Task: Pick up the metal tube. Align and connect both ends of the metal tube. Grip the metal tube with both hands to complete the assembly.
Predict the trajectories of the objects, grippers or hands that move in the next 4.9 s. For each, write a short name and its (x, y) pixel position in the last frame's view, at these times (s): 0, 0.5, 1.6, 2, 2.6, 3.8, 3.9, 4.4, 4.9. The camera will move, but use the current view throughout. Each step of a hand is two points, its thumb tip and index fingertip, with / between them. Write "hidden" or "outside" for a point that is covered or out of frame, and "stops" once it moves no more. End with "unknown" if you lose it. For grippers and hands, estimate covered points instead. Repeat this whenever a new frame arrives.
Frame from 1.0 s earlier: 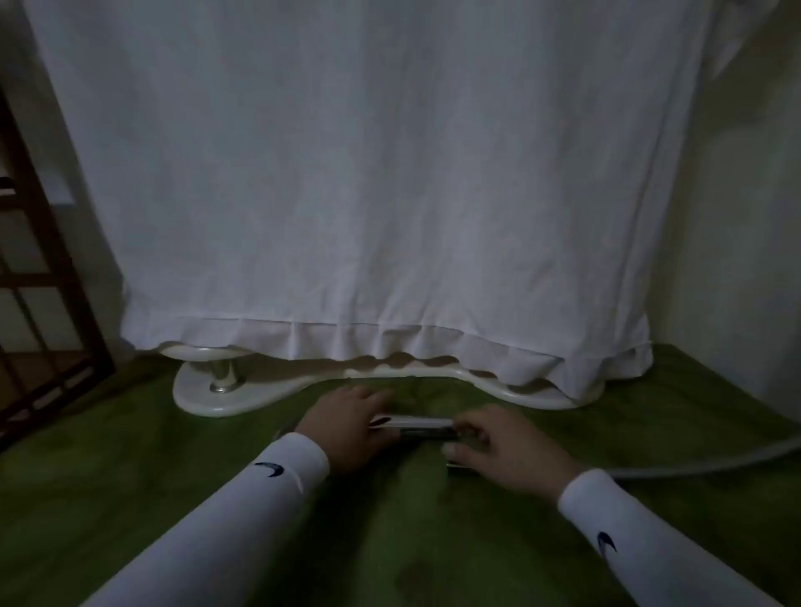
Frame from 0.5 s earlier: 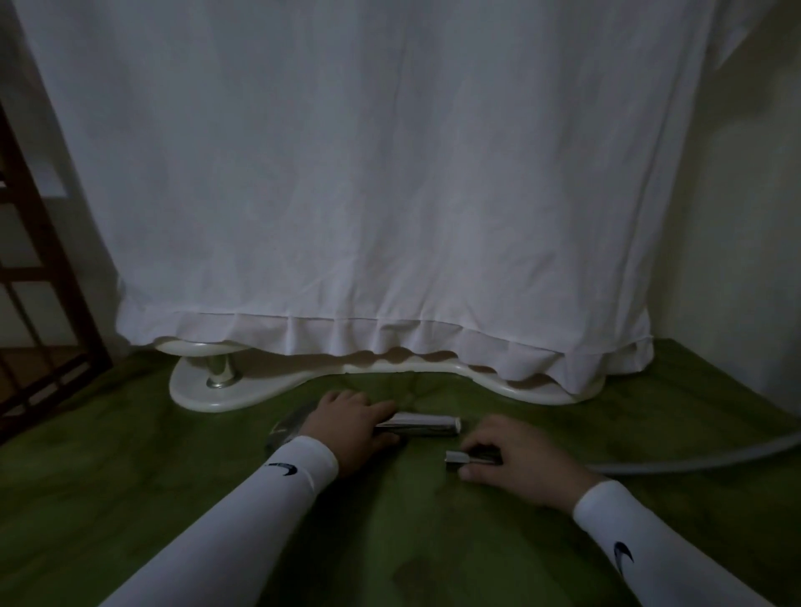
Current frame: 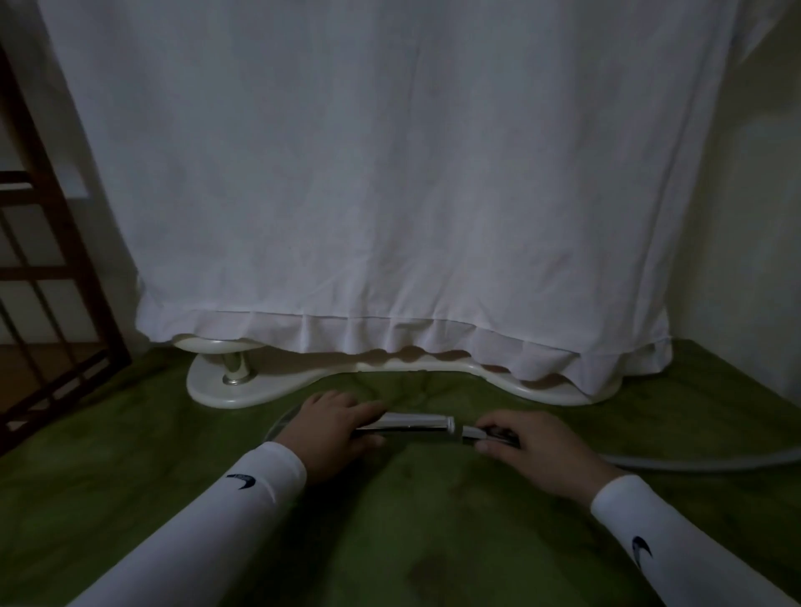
chrome handheld shower head: (372, 422) (375, 431) (375, 436) stops
left hand: (383, 430)/(389, 397) (391, 438)/(398, 402) (393, 442)/(402, 403) (393, 442)/(402, 404) (394, 444)/(401, 407) (392, 447)/(398, 407) (392, 447)/(398, 409) (393, 451)/(397, 413) (391, 455)/(397, 417)
right hand: (474, 441)/(467, 424) (475, 446)/(467, 433) (470, 445)/(473, 444) (464, 464)/(468, 434) (464, 464)/(468, 433) (462, 470)/(464, 437) (463, 466)/(466, 442) (461, 471)/(465, 433) (462, 449)/(467, 454)

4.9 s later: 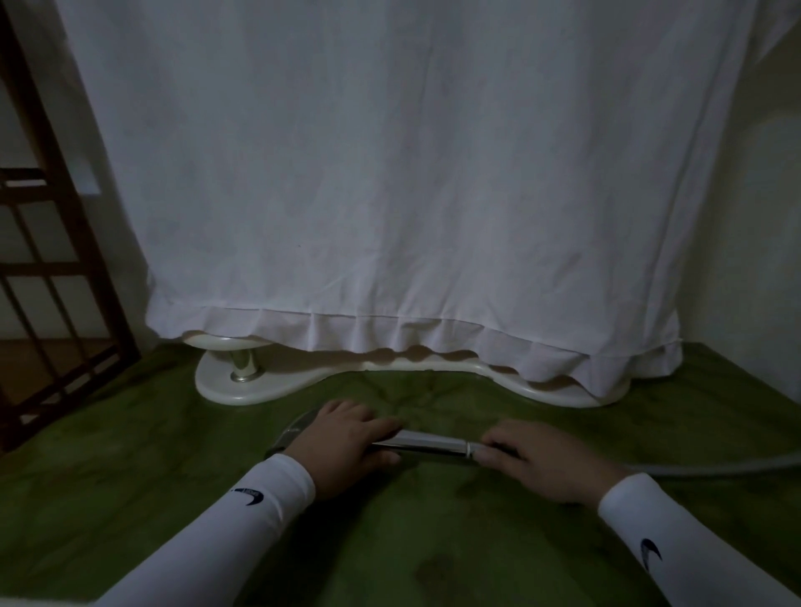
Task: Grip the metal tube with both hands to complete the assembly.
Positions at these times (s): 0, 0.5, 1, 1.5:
right hand: (469, 449)/(474, 454) (463, 454)/(460, 433) (463, 456)/(471, 463) (459, 453)/(464, 444)

